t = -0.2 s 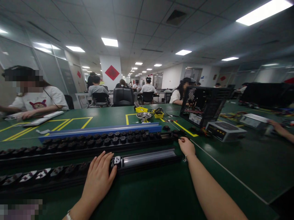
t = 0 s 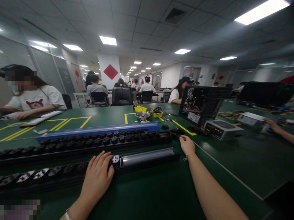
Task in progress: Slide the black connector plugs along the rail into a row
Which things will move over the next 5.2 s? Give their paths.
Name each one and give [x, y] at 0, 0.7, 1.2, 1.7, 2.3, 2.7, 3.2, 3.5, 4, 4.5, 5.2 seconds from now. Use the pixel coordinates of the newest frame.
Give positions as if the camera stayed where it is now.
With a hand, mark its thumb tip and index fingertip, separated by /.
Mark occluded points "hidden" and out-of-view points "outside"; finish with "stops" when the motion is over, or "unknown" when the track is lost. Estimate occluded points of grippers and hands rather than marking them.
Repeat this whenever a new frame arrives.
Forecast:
black connector plug: [116, 159] [117, 160] [117, 160] [121, 160] [125, 159] [127, 158] [128, 158] [130, 158] [132, 157] [134, 157] [138, 156]
right hand: [181, 138]/[180, 137] [117, 170]/[118, 156] [114, 164]/[117, 160] [120, 163]/[121, 160] [124, 162]/[124, 157] [126, 161]/[126, 157] [128, 161]/[128, 154] [129, 161]/[130, 152] [131, 160]/[132, 152] [133, 159]/[133, 152] [135, 160]/[135, 152]

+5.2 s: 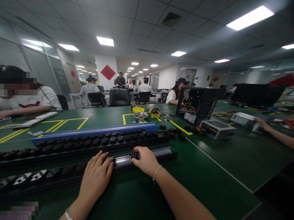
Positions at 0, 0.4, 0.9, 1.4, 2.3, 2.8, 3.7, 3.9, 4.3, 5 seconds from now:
black connector plug: [136, 155] [137, 155] [139, 155] [141, 154] [147, 152] [151, 151] [157, 149] [158, 149] [160, 149] [163, 148]
right hand: [133, 159]/[133, 151] [134, 159]/[134, 154] [136, 159]/[137, 155] [138, 158]/[139, 155] [145, 157]/[144, 152] [148, 156]/[147, 151] [155, 155]/[153, 149] [156, 155]/[154, 149] [158, 154]/[156, 148] [161, 154]/[158, 148]

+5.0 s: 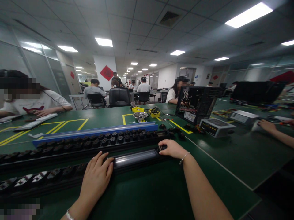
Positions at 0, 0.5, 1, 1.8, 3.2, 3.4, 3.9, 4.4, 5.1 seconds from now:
black connector plug: [163, 147] [165, 147] [169, 146] [173, 147] [185, 144] [185, 141] [188, 140] hidden hidden
left hand: [113, 165]/[113, 159] [112, 165]/[113, 159] [112, 165]/[113, 158] [112, 172]/[113, 159] [110, 183]/[110, 166] [109, 185]/[109, 167] [107, 188]/[108, 170] [109, 183]/[110, 165] [110, 181]/[112, 164]
right hand: [161, 153]/[158, 148] [164, 152]/[161, 147] [167, 151]/[164, 147] [171, 150]/[169, 145] [183, 144]/[186, 141] [182, 141]/[185, 138] [185, 138]/[187, 136] [161, 151]/[160, 146] [162, 151]/[160, 146]

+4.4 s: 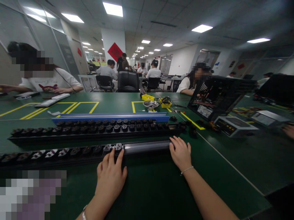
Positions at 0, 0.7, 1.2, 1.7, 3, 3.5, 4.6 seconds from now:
black connector plug: [119, 147] [119, 147] [119, 147] [119, 147] [125, 147] [127, 147] [131, 146]
right hand: [171, 144]/[170, 139] [172, 143]/[169, 138] [172, 143]/[169, 138] [172, 143]/[169, 138] [136, 159]/[129, 151] [135, 159]/[129, 152] [139, 158]/[133, 151]

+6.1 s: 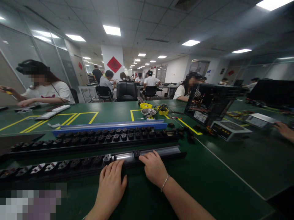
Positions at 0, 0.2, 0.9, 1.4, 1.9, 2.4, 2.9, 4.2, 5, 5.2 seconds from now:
black connector plug: [137, 155] [138, 154] [141, 154] [143, 153] [145, 153] [146, 153] [149, 153] [156, 152] [161, 151] [164, 150]
right hand: [146, 165]/[138, 160] [147, 164]/[139, 160] [151, 162]/[144, 160] [153, 161]/[145, 160] [154, 159]/[148, 159] [156, 159]/[149, 159] [149, 156]/[149, 149] [156, 153]/[156, 149] [160, 151]/[162, 149] [162, 151]/[164, 150]

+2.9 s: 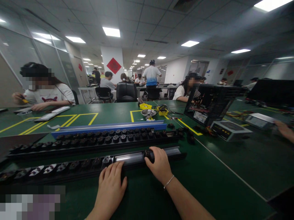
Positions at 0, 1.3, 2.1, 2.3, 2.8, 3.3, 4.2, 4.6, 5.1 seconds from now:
black connector plug: [148, 154] [156, 153] [161, 152] [164, 151] [167, 150] [175, 148] [185, 147] [200, 146] [200, 143]
right hand: [148, 158]/[149, 150] [155, 154]/[156, 150] [160, 152]/[161, 150] [162, 152]/[164, 150] [166, 151]/[167, 149] [173, 150]/[174, 147] [182, 148]/[184, 145] [195, 146]/[199, 145] [198, 142]/[201, 142]

